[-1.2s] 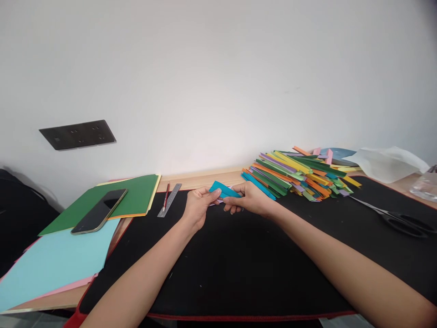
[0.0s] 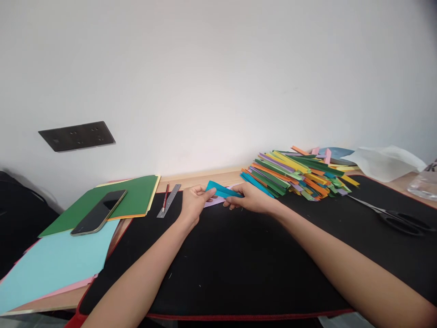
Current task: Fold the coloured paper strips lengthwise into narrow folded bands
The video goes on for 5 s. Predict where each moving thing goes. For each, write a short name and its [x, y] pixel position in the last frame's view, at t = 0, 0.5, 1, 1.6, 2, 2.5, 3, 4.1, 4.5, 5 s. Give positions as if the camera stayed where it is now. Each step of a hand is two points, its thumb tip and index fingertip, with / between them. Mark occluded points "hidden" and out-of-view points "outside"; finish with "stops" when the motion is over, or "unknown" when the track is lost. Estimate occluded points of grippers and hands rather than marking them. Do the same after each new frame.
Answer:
blue paper strip: [225, 190] [213, 178] [207, 181] [208, 180] [209, 180] [209, 180] [207, 178] [210, 184] stops
left hand: [219, 191]/[215, 193] [205, 177]/[203, 179] [212, 182]/[216, 184] [210, 180]/[214, 183] [210, 180]/[212, 186] [211, 179]/[210, 189] [209, 178]/[206, 188] [220, 188]/[220, 188] [216, 184]/[216, 186] [217, 185]/[217, 186]
right hand: [226, 201]/[225, 205] [228, 185]/[228, 185] [230, 183]/[232, 182] [229, 186]/[230, 185] [229, 184]/[231, 186] [228, 183]/[232, 186] [228, 184]/[234, 184] [221, 192]/[225, 181] [225, 192]/[226, 181] [226, 193]/[226, 179]

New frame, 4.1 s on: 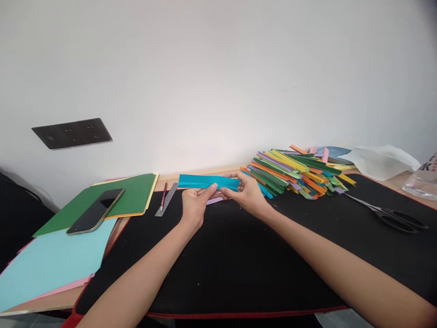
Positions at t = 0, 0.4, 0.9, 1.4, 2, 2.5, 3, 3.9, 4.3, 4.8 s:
blue paper strip: [209, 182] [206, 180] [209, 181] [219, 184] [225, 193] [227, 194] [238, 177] [226, 181] [222, 192] [225, 186]
left hand: [219, 186]/[219, 186] [215, 183]/[215, 184] [216, 184]/[216, 185] [215, 182]/[216, 191] [220, 187]/[222, 197] [211, 179]/[213, 186] [226, 190]/[231, 193] [214, 181]/[217, 186] [219, 187]/[222, 190] [220, 190]/[220, 185]
right hand: [220, 191]/[224, 179] [224, 190]/[225, 180] [225, 192]/[225, 178] [226, 200]/[229, 199] [230, 207]/[220, 203] [234, 213]/[227, 209] [230, 183]/[227, 184] [252, 162]/[251, 165] [222, 204]/[222, 193] [226, 197]/[227, 189]

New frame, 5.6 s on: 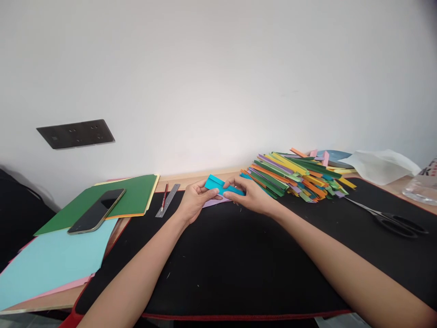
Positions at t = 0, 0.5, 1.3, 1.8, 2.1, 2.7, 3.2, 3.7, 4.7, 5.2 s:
left hand: [220, 191]/[221, 185] [221, 193]/[221, 188] [220, 189]/[221, 189] [215, 186]/[218, 188] [217, 186]/[217, 188] [217, 187]/[217, 190] [217, 187]/[218, 192] [218, 189]/[218, 194] [220, 190]/[220, 194] [221, 192]/[221, 197]
right hand: [227, 194]/[225, 189] [226, 199]/[222, 191] [224, 200]/[223, 194] [225, 197]/[224, 186] [224, 198]/[221, 191] [221, 199]/[224, 200] [221, 199]/[224, 201] [220, 198]/[222, 203] stops

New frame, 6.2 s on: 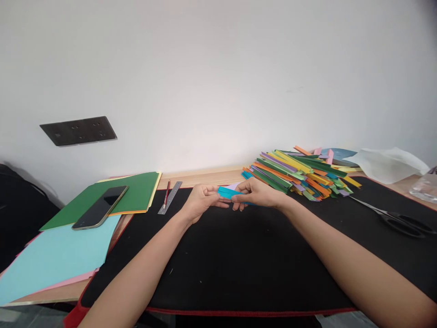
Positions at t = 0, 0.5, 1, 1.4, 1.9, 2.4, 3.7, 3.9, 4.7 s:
blue paper strip: [231, 194] [228, 195] [222, 187] [215, 184] [211, 181] stops
left hand: [227, 197]/[231, 193] [225, 191]/[224, 193] [216, 181]/[213, 174] [215, 181]/[217, 184] [210, 176]/[213, 179] [208, 174]/[211, 178] [209, 174]/[208, 182] [209, 174]/[207, 184] [214, 179]/[214, 179]
right hand: [232, 201]/[233, 205] [229, 204]/[231, 207] [228, 198]/[230, 203] [226, 193]/[228, 188] [231, 186]/[233, 185] [232, 182]/[235, 185] [230, 184]/[235, 185] [230, 182]/[235, 184] [232, 181]/[235, 171]

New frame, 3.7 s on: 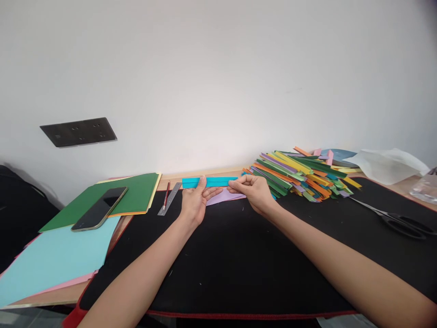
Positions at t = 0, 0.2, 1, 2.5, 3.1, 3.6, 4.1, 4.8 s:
blue paper strip: [211, 182] [211, 182] [210, 181] [209, 184] [222, 192] [229, 200] [223, 191] [221, 189]
left hand: [208, 175]/[208, 183] [209, 176]/[207, 185] [213, 180]/[213, 180] [219, 185]/[216, 186] [219, 183]/[217, 188] [223, 189]/[224, 195] [217, 184]/[215, 189] [214, 187]/[214, 183]
right hand: [230, 185]/[234, 186] [230, 183]/[235, 186] [232, 182]/[235, 173] [230, 197]/[227, 184] [231, 206]/[228, 203] [227, 209]/[220, 207] [233, 205]/[222, 201] [236, 191]/[228, 186]

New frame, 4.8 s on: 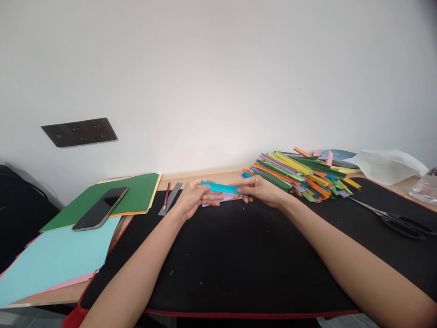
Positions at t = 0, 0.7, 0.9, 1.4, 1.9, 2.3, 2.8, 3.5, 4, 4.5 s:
blue paper strip: [221, 189] [226, 188] [225, 191] [221, 189] [223, 189] [223, 194] [219, 184] [222, 186] [255, 165] hidden
left hand: [214, 187]/[214, 183] [218, 189]/[215, 179] [220, 191]/[218, 187] [222, 196]/[221, 186] [219, 188]/[216, 183] [224, 193]/[221, 189] [210, 183]/[204, 180] [213, 182]/[210, 180] [219, 206]/[210, 179] [213, 206]/[210, 183]
right hand: [236, 191]/[228, 186] [235, 192]/[247, 200] [235, 193]/[239, 196] [236, 188]/[232, 184] [234, 196]/[231, 187] [228, 196]/[229, 198] [235, 185]/[239, 187] [236, 187]/[236, 188] [263, 171]/[264, 175] [235, 193]/[233, 182]

